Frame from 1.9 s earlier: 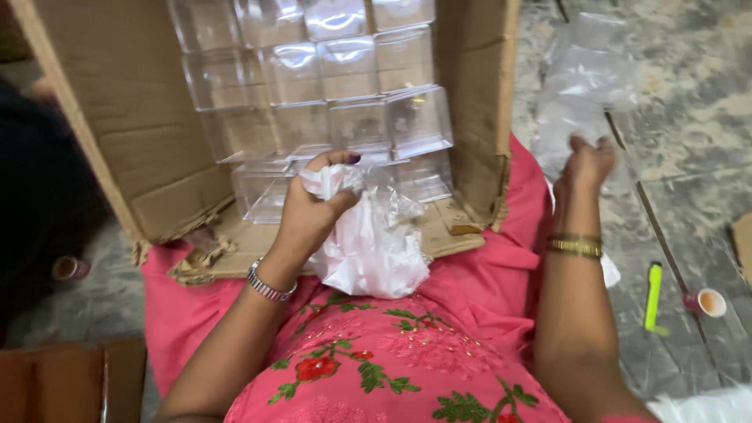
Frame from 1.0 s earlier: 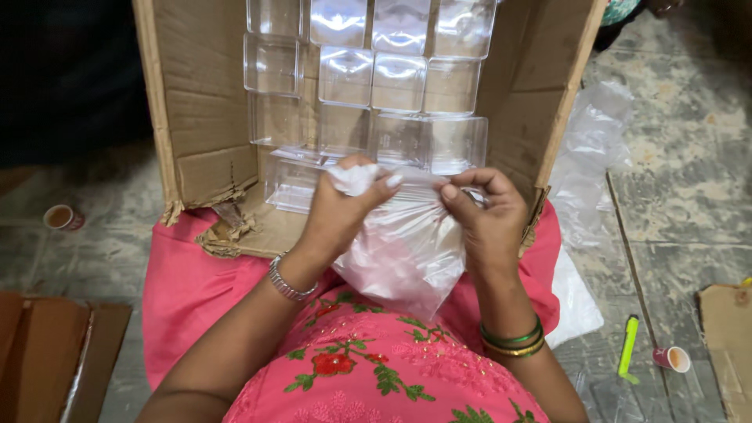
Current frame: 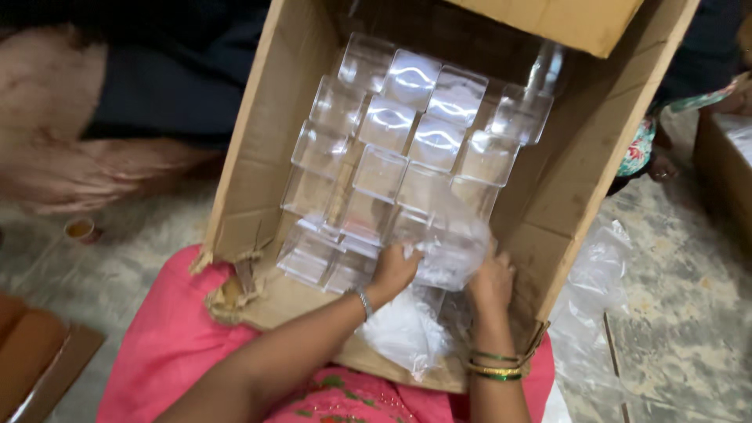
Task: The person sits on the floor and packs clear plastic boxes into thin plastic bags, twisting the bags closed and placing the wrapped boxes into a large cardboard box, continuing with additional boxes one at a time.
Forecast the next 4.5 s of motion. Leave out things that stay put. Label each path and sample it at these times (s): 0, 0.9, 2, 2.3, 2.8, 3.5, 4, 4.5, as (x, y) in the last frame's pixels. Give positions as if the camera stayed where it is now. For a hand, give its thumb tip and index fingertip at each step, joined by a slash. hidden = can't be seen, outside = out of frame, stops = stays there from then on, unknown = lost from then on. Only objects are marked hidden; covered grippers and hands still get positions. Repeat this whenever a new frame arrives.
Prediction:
bunch of thin plastic bags: (405, 329) (396, 354) (397, 357) (398, 333) (395, 332) (377, 354) (383, 349) (385, 352)
thin clear plastic bag: (447, 235) (448, 256) (526, 383) (584, 335) (566, 345) stops
left hand: (422, 249)/(415, 247) (427, 250)/(426, 263) (443, 295)/(437, 280) (421, 262)/(429, 242) (426, 282)/(429, 256) (431, 284)/(431, 264) (430, 289)/(420, 276) (419, 295)/(423, 297)
right hand: (475, 252)/(491, 235) (509, 294)/(501, 289) (577, 337)/(556, 304) (599, 359)/(583, 352) (627, 339)/(629, 336) (432, 305)/(437, 287) (458, 294)/(466, 288) (465, 293)/(451, 300)

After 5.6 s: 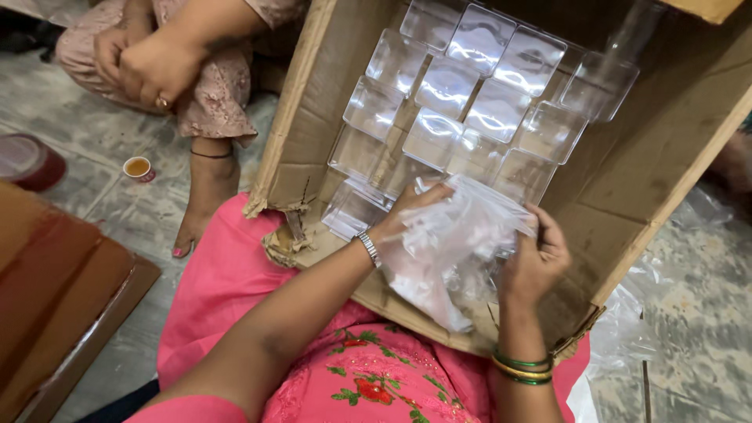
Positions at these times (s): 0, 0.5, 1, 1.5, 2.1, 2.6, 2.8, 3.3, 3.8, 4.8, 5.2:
bunch of thin plastic bags: (425, 273) (431, 307) (422, 316) (431, 248) (413, 311) (368, 327) (372, 323) (373, 313) (392, 290) (388, 280) (382, 270)
thin clear plastic bag: (470, 229) (458, 262) (484, 352) (619, 332) (620, 341) stops
thin clear plastic bag: hidden hidden hidden hidden hidden hidden (406, 321) (424, 296) (413, 264) (405, 251) (398, 233)
left hand: (447, 190)/(452, 189) (454, 224)/(459, 222) (494, 260)/(479, 258) (450, 204)/(462, 179) (427, 286)/(420, 264) (383, 287)/(378, 273) (385, 275)/(383, 264) (377, 249)/(378, 261) (390, 237)/(393, 219) (376, 236)/(374, 200) (378, 214)/(375, 205)
right hand: (521, 221)/(526, 208) (529, 252)/(520, 227) (509, 350)/(470, 314) (652, 374)/(638, 366) (478, 309)/(487, 290) (403, 296)/(406, 287) (422, 295)/(421, 285) (503, 259)/(492, 268) (434, 246)/(428, 229) (428, 242)/(424, 234) (422, 241)/(421, 225)

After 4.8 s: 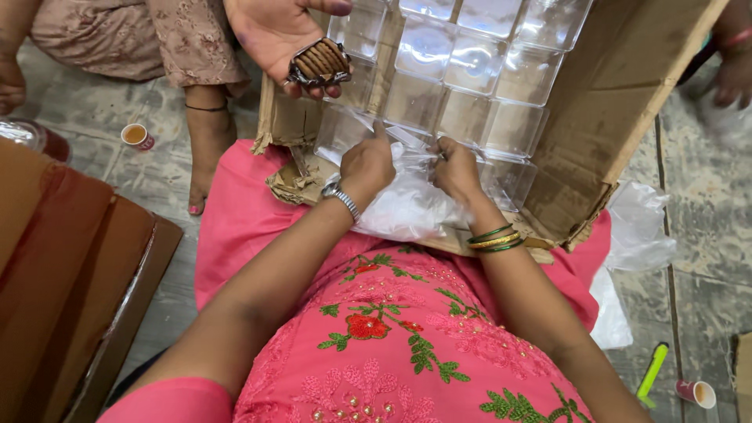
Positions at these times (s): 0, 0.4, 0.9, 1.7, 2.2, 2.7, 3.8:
bunch of thin plastic bags: (402, 206) (395, 199) (390, 203) (408, 240) (418, 244) (427, 241) (433, 247)
thin clear plastic bag: (414, 170) (403, 155) (390, 150) (430, 157) (510, 202) (596, 249) (630, 193)
left hand: (383, 164)/(376, 128) (382, 143)/(378, 135) (377, 140)/(382, 131) (419, 158)/(431, 144) (438, 157)/(434, 169) (448, 177)/(436, 186) (448, 187)/(439, 184)
right hand: (436, 161)/(431, 155) (430, 161)/(426, 146) (435, 158)/(428, 148) (484, 155)/(468, 149) (502, 181)/(489, 152) (640, 233)/(609, 190) (465, 110)/(472, 102)

